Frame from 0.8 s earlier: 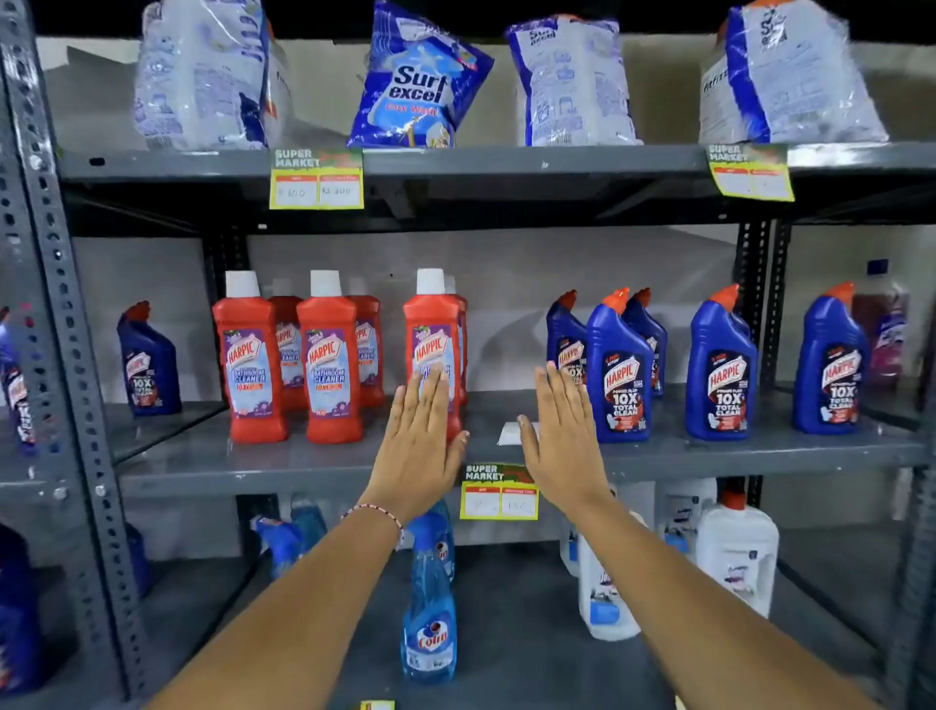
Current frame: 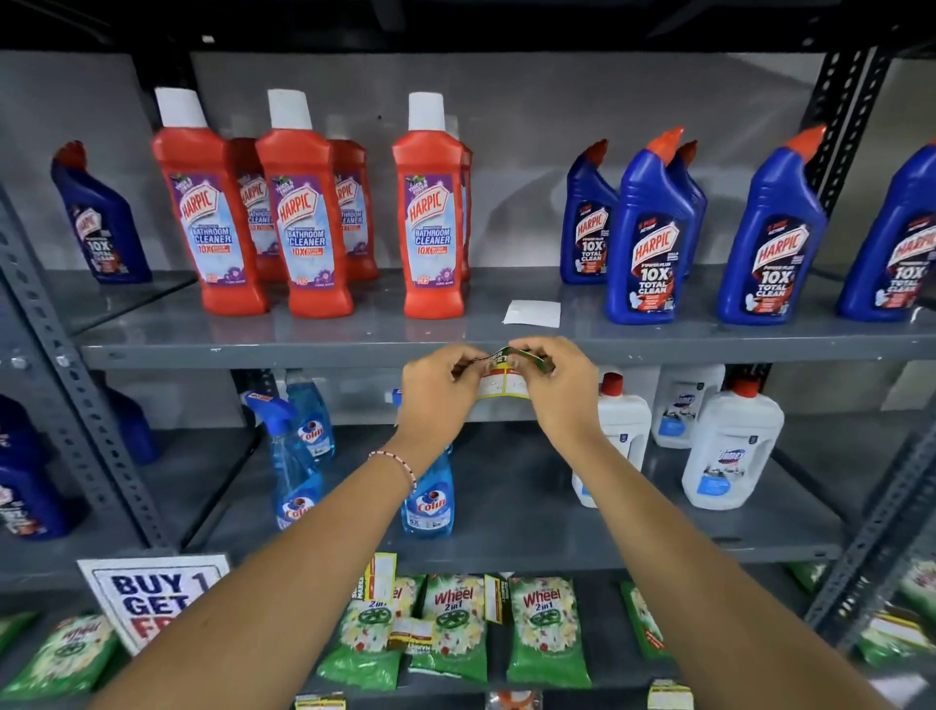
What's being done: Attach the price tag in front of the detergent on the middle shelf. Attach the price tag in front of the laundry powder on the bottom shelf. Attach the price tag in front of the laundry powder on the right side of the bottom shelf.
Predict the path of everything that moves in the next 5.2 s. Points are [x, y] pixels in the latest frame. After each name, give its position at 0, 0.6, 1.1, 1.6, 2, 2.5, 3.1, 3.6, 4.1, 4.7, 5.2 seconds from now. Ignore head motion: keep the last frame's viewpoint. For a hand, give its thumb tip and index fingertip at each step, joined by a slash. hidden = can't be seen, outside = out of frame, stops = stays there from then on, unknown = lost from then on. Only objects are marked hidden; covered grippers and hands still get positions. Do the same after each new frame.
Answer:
yellow and green price tag: [503, 376] [370, 387] [336, 380] [344, 376] [329, 385] stops
yellow and green price tag: [376, 577] [376, 577] [376, 577] [376, 577] [376, 577] [361, 587] [356, 595] [360, 594] [368, 585] stops
left hand: [477, 362]/[485, 358] [352, 365]/[347, 366] [316, 348]/[310, 362] [307, 355]/[280, 373] [341, 547]/[337, 550] [368, 585]/[361, 588] [350, 575]/[344, 575] [350, 571]/[327, 583] [392, 603]/[388, 604] [643, 574]/[651, 567] [670, 551]/[671, 553]
right hand: [517, 359]/[512, 348] [384, 361]/[384, 353] [349, 353]/[348, 347] [364, 351]/[376, 352] [364, 511]/[364, 509] [364, 573]/[356, 557] [373, 579]/[376, 575] [376, 570]/[403, 567] [442, 573]/[448, 574] [682, 568]/[672, 555] [690, 569]/[690, 573]

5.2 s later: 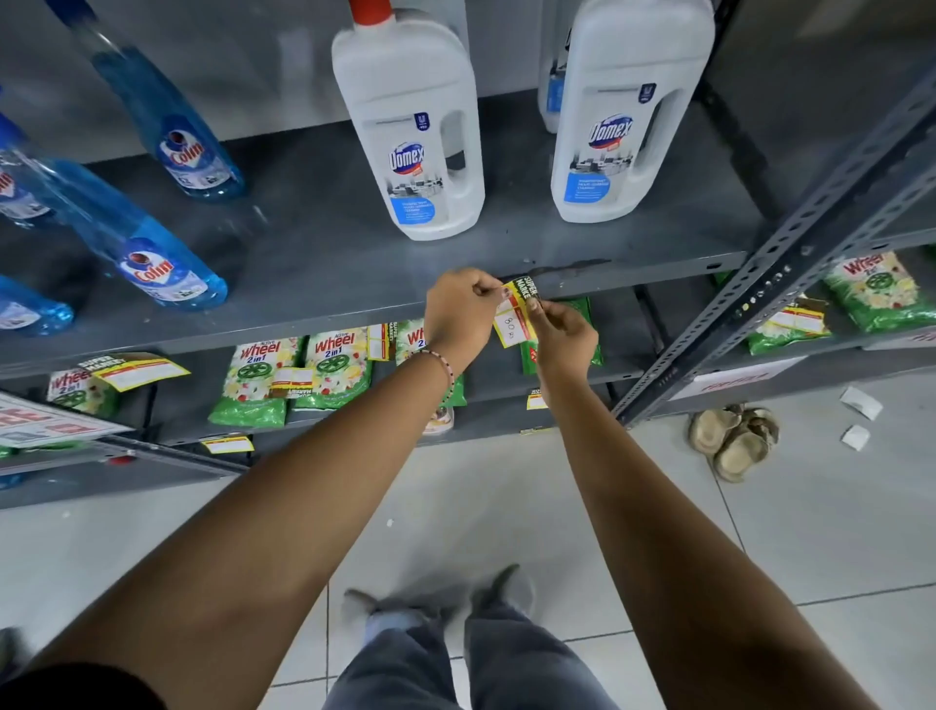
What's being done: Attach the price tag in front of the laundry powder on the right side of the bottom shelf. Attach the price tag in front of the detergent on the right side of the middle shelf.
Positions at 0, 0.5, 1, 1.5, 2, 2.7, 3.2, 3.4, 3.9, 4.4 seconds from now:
left hand: [501, 290]/[504, 290] [491, 319]/[484, 316] [490, 305]/[486, 316] [480, 303]/[475, 333] [322, 122]/[325, 104] outside outside outside outside outside
right hand: [530, 306]/[534, 310] [524, 309]/[522, 302] [518, 303]/[521, 299] [527, 296]/[539, 294] [433, 91]/[420, 49] outside outside outside outside outside

